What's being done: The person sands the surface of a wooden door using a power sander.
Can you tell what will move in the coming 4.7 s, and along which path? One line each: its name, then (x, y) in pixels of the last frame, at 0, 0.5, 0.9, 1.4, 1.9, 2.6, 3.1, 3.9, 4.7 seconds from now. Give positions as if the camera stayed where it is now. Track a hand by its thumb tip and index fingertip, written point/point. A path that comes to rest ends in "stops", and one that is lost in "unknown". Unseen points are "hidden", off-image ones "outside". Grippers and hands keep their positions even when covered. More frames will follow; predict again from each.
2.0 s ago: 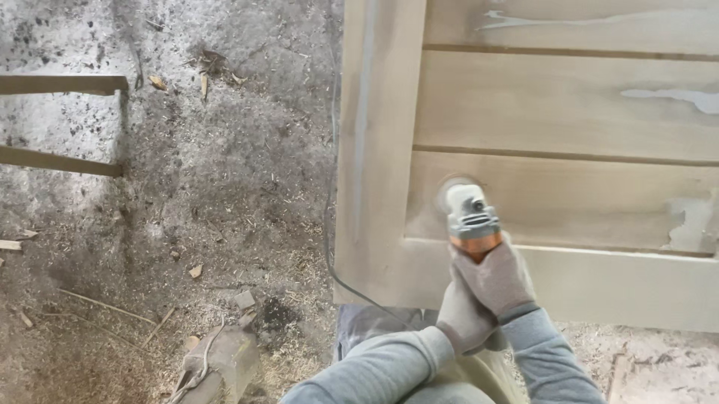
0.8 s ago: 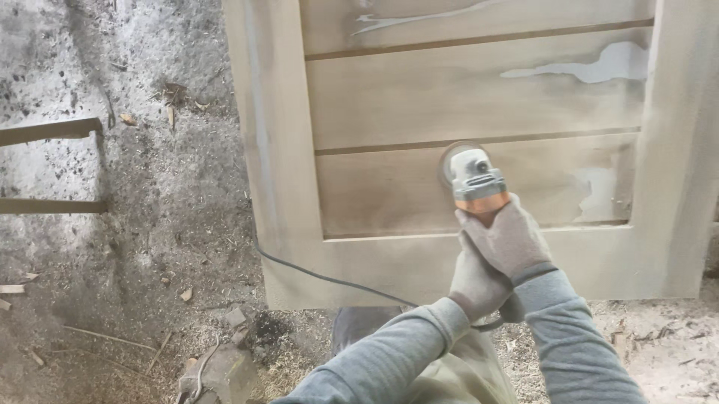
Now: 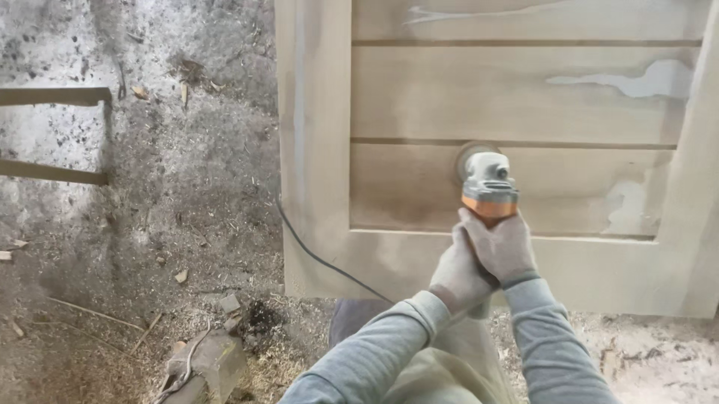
orange and grey corded power sander: (489, 192) (396, 187) (501, 191) (383, 174) (447, 184) (356, 199) (370, 228) (378, 220) (443, 236)
left hand: (511, 268)/(465, 227) (455, 248)/(415, 220) (517, 273)/(477, 230) (417, 246)/(386, 216) (452, 268)/(426, 218) (384, 268)/(358, 237) (426, 294)/(405, 262) (439, 279)/(421, 256) (481, 277)/(494, 267)
right hand: (464, 213)/(479, 208) (383, 216)/(417, 201) (472, 207)/(490, 204) (363, 201)/(396, 190) (414, 196)/(432, 195) (335, 223)/(368, 213) (354, 256)/(382, 241) (363, 251)/(390, 225) (443, 266)/(467, 240)

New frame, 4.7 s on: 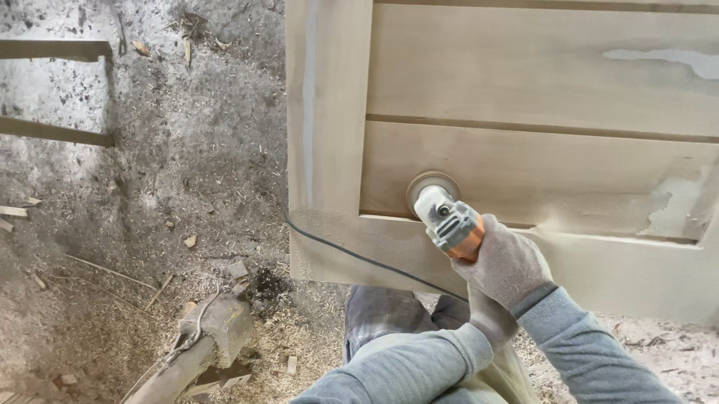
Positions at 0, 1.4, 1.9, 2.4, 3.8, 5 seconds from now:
orange and grey corded power sander: (453, 227) (419, 144) (383, 173) (418, 208) (637, 228) (444, 201)
left hand: (490, 270)/(504, 260) (455, 227)/(412, 184) (416, 254)/(385, 215) (482, 275)/(470, 249) (626, 319)/(583, 263) (495, 276)/(477, 246)
right hand: (453, 261)/(480, 234) (397, 173)/(434, 164) (358, 201)/(396, 191) (407, 239)/(438, 218) (603, 237)/(614, 235) (427, 229)/(460, 217)

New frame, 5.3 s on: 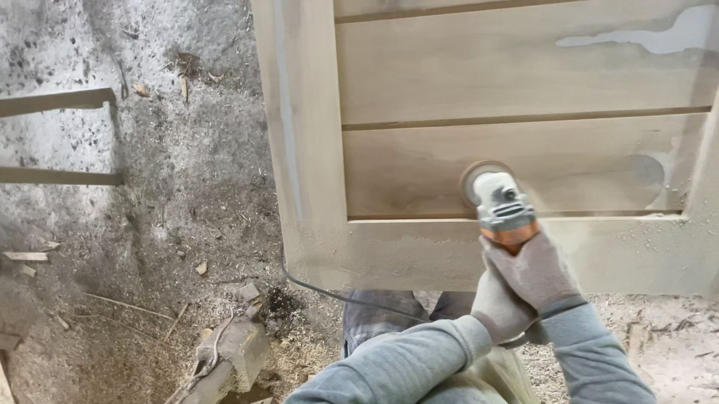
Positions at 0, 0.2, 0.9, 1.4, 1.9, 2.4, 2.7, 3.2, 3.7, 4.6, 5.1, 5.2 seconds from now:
orange and grey corded power sander: (506, 214) (556, 212) (392, 175) (468, 195) (591, 206) (457, 159) (387, 174) (542, 192) (674, 175) (495, 195) (686, 167) (693, 169)
left hand: (552, 295)/(528, 261) (580, 302)/(530, 254) (441, 240)/(408, 211) (525, 267)/(505, 240) (602, 295)/(554, 247) (487, 239)/(449, 200) (445, 239)/(431, 214) (586, 270)/(567, 246) (665, 272)/(621, 213) (513, 250)/(504, 232) (695, 271)/(669, 193) (698, 273)/(672, 192)
right hand: (485, 243)/(504, 228) (528, 235)/(545, 227) (376, 205)/(410, 190) (452, 223)/(487, 213) (558, 227)/(572, 219) (435, 185)/(471, 178) (380, 203)/(413, 188) (524, 216)/(557, 209) (638, 192)/(642, 194) (500, 229)/(532, 217) (649, 183)/(655, 195) (652, 183)/(661, 197)

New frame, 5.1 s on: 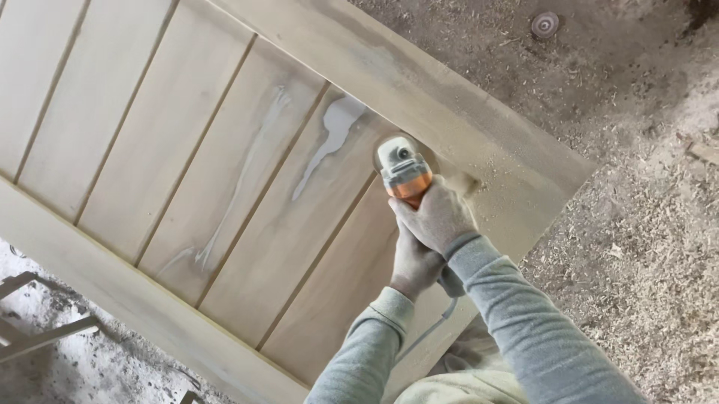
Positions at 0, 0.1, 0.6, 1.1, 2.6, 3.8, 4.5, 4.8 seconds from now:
orange and grey corded power sander: (404, 174) (410, 170) (462, 191) (440, 204) (423, 195) (408, 159) (341, 247) (407, 203)
left hand: (463, 241)/(415, 195) (468, 239)/(417, 192) (514, 270)/(464, 217) (498, 273)/(449, 226) (486, 256)/(434, 222) (472, 214)/(425, 194) (416, 268)/(384, 254) (469, 248)/(458, 234)
right hand: (395, 203)/(425, 189) (398, 201)/(429, 188) (444, 221)/(475, 215) (428, 232)/(455, 221) (415, 226)/(441, 211) (402, 191)/(428, 177) (351, 273)/(371, 246) (401, 234)/(422, 213)

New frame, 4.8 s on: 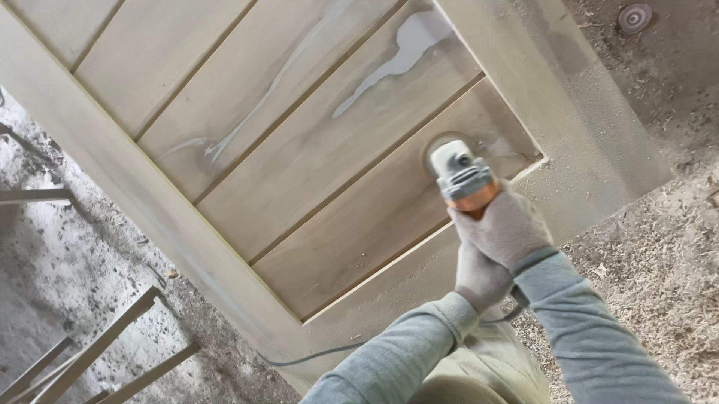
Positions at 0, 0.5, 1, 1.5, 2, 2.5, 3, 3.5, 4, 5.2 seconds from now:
orange and grey corded power sander: (465, 181) (455, 212) (496, 156) (419, 211) (510, 173) (500, 194) (445, 218) (517, 181) (527, 189) (397, 239)
left hand: (524, 245)/(509, 227) (514, 276)/(494, 253) (545, 239)/(495, 199) (485, 265)/(454, 238) (561, 263)/(504, 201) (554, 280)/(504, 232) (507, 288)/(477, 250) (564, 276)/(516, 221) (570, 282)/(520, 230) (450, 306)/(413, 266)
right hand: (453, 213)/(479, 195) (446, 241)/(474, 223) (475, 187)/(492, 177) (415, 243)/(446, 224) (486, 203)/(514, 196) (478, 223)/(504, 219) (437, 249)/(463, 222) (493, 213)/(521, 207) (502, 217)/(524, 208) (388, 269)/(415, 252)

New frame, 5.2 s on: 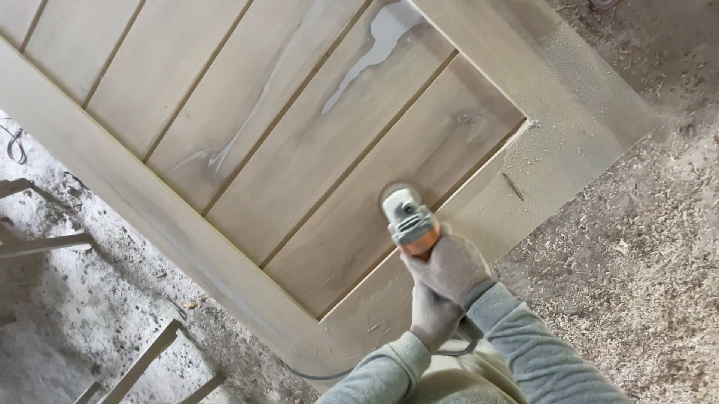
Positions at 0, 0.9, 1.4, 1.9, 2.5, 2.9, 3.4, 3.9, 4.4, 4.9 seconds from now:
orange and grey corded power sander: (411, 226) (499, 162) (453, 188) (388, 222) (454, 135) (496, 160) (473, 178) (437, 205) (447, 190) (437, 165)
left hand: (473, 286)/(431, 251) (574, 236)/(514, 200) (517, 255)/(466, 222) (469, 266)/(446, 247) (509, 220)/(461, 163) (544, 251)/(491, 194) (520, 265)/(473, 217) (493, 283)/(448, 236) (514, 255)/(489, 227) (493, 240)/(448, 204)
right hand: (406, 257)/(431, 238) (484, 197)/(512, 183) (440, 222)/(465, 205) (397, 254)/(424, 228) (436, 165)/(471, 157) (474, 191)/(507, 187) (453, 206)/(481, 203) (422, 234)/(449, 219) (440, 225)/(460, 215) (424, 198)/(445, 182)

